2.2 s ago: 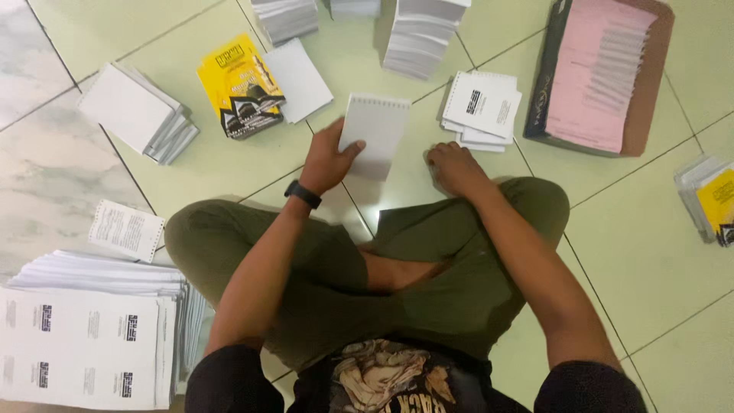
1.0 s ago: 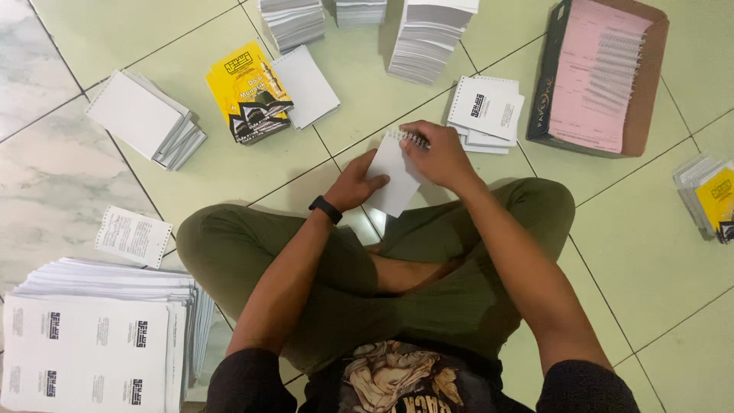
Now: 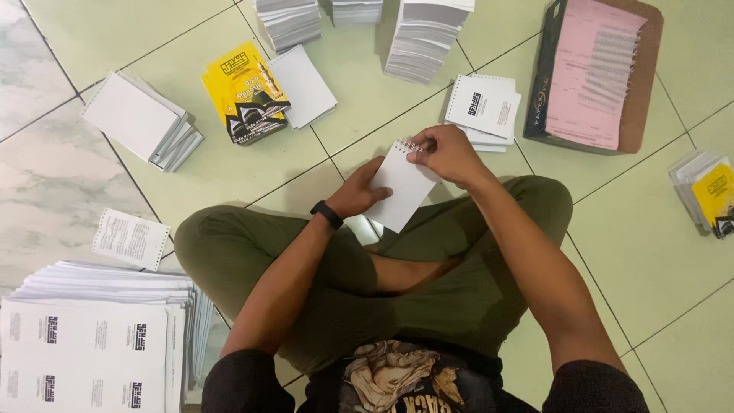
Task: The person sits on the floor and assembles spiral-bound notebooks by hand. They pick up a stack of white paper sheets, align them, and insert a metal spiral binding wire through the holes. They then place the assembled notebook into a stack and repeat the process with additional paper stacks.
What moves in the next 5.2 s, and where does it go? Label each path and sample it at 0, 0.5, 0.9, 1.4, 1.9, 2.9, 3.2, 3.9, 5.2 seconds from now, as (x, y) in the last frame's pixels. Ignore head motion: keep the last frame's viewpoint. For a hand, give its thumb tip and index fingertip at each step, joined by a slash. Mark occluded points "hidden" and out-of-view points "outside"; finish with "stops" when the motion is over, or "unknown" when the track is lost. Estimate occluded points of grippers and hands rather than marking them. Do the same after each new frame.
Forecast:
white punched paper stack: (401, 187) (402, 188) (403, 187) (404, 188) (397, 164) (397, 124) (385, 142) (380, 191) (377, 171)
metal spiral binding wire: (413, 148) (415, 148) (415, 147) (419, 150) (411, 141) (401, 105) (395, 113) (399, 153) (426, 140)
left hand: (392, 191)/(396, 171) (392, 189)/(396, 172) (394, 189)/(395, 173) (397, 187)/(400, 167) (384, 169)/(386, 154) (382, 129)/(374, 108) (367, 134)/(366, 127) (377, 173)/(375, 167) (368, 157)/(367, 150)
right hand: (408, 157)/(412, 143) (411, 157)/(415, 149) (405, 154)/(408, 145) (407, 149)/(410, 145) (404, 153)/(417, 109) (402, 144)/(405, 126) (400, 151)/(422, 111) (389, 155)/(387, 150) (424, 144)/(425, 137)

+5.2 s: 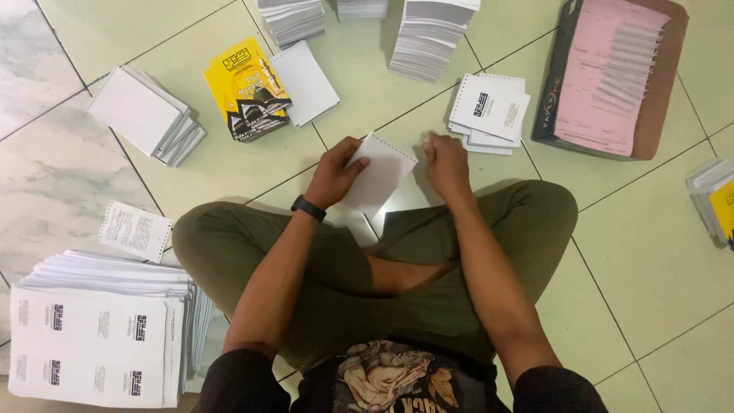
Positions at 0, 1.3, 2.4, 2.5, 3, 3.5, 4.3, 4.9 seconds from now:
white punched paper stack: (376, 173) (389, 138) (374, 138) (374, 137) (395, 160) (401, 172) (415, 188) (412, 183)
metal spiral binding wire: (429, 142) (447, 150) hidden hidden (435, 121) (411, 132) (422, 143) (423, 140)
left hand: (368, 159)/(366, 152) (375, 142)/(373, 126) (367, 135)/(359, 126) (368, 135)/(357, 123) (391, 155)/(386, 145) (399, 166)/(396, 160) (409, 184)/(411, 165) (408, 178)/(407, 164)
right hand: (426, 146)/(429, 139) (405, 147)/(403, 141) (436, 163)/(444, 148) (435, 163)/(439, 151) (424, 123)/(435, 104) (400, 133)/(402, 119) (412, 160)/(416, 135) (411, 157)/(418, 130)

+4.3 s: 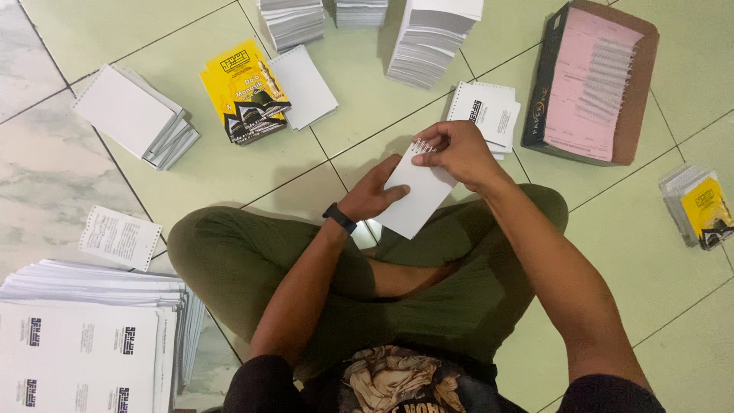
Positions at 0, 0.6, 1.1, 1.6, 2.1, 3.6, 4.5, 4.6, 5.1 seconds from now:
white punched paper stack: (417, 192) (417, 186) (404, 172) (416, 157) (413, 159) (419, 158) stops
metal spiral binding wire: (425, 147) (428, 143) (420, 161) (422, 188) (427, 198) stops
left hand: (412, 187)/(413, 169) (413, 181)/(411, 168) (402, 172)/(404, 151) (398, 180)/(406, 147) (392, 177)/(405, 177) (399, 181)/(394, 175) (401, 185)/(391, 163) stops
right hand: (414, 164)/(418, 140) (415, 161)/(421, 134) (417, 155)/(417, 155) (417, 179)/(413, 182) (433, 173)/(412, 146) (428, 177)/(424, 168) (440, 176)/(425, 176) (437, 179)/(424, 176) (434, 184)/(423, 176)

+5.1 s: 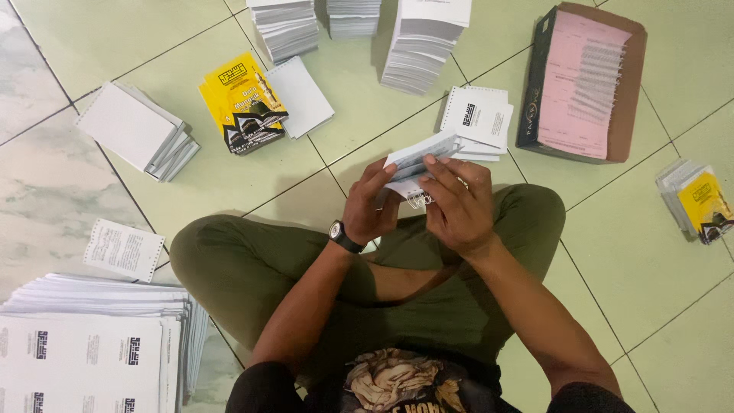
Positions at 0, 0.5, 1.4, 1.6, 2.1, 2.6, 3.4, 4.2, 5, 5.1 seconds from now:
white punched paper stack: (417, 163) (418, 164) (402, 163) (376, 150) (373, 141) (367, 147) (607, 201) (571, 267) stops
metal spiral binding wire: (421, 200) (422, 202) (421, 172) (421, 168) (420, 154) stops
left hand: (398, 185)/(390, 165) (397, 185)/(387, 163) (391, 166)/(364, 126) (365, 149)/(337, 119) (357, 151)/(350, 135) (355, 159)/(347, 151) (368, 180)/(361, 175) (374, 181)/(367, 172) stops
right hand: (430, 185)/(419, 178) (429, 185)/(418, 179) (475, 138)/(472, 113) (426, 173)/(425, 164) (385, 156)/(385, 143) (382, 166)/(381, 158) (602, 231)/(612, 216) (585, 254)/(609, 253) (477, 118)/(483, 90) (478, 118)/(483, 93)

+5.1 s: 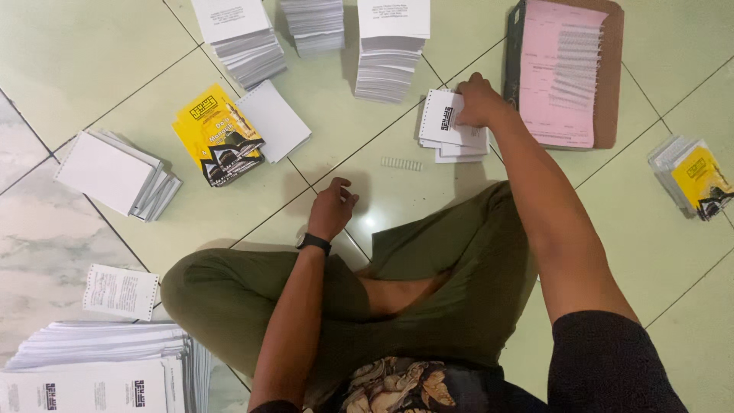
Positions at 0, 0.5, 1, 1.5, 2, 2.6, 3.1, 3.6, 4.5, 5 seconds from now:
metal spiral binding wire: (401, 163) (401, 163) (401, 163) (401, 163) (401, 163) (401, 163) (401, 163) (401, 163) (401, 163) (382, 164)
punched paper stack with logo: (450, 118) (409, 146) (345, 156) (263, 146) (162, 173) (179, 176) (181, 172) (201, 170) (352, 159) (327, 178)
yellow printed cover: (218, 134) (218, 134) (218, 134) (218, 134) (218, 133) (179, 160) (181, 160) (205, 161) hidden hidden
left hand: (354, 197)/(347, 187) (384, 178)/(358, 147) (332, 166)/(327, 152) (267, 155)/(236, 137) (160, 172)/(119, 184) (164, 161)/(155, 153) (167, 162)/(156, 154) (187, 157)/(187, 145) (345, 168)/(337, 157) (323, 178)/(310, 160)
right hand: (456, 123)/(459, 97) (420, 160)/(425, 134) (362, 168)/(359, 152) (334, 157)/(335, 142) (240, 145)/(251, 137) (203, 172)/(210, 146) (289, 135)/(299, 123) (289, 126)/(293, 134) (371, 167)/(370, 151) (398, 171)/(394, 160)

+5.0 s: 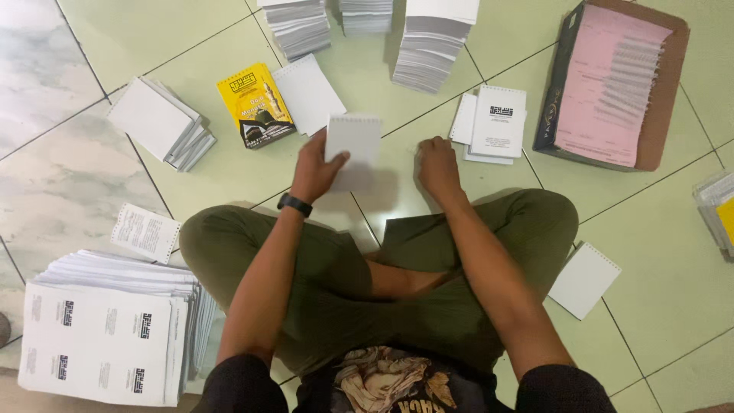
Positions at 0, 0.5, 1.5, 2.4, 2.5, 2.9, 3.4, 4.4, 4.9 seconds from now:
metal spiral binding wire: (410, 150) (382, 144) (399, 160) (404, 168) (404, 163) (398, 152) (394, 149) (395, 144) (391, 149)
punched paper stack with logo: (352, 153) (370, 179) (377, 193) (378, 198) (377, 198) (374, 199) (374, 189) (371, 183) (369, 185)
left hand: (348, 152)/(339, 133) (372, 180)/(373, 165) (377, 190)/(382, 172) (378, 194)/(386, 171) (379, 195)/(386, 171) (378, 191)/(383, 167) (375, 188)/(380, 163) (371, 177)/(374, 150) (368, 179)/(371, 152)
right hand: (425, 160)/(422, 148) (380, 150)/(377, 135) (390, 166)/(390, 154) (381, 157)/(383, 154) (380, 161)/(385, 149) (378, 153)/(385, 146) (384, 154)/(394, 154) (395, 158)/(406, 154) (398, 157)/(404, 153)

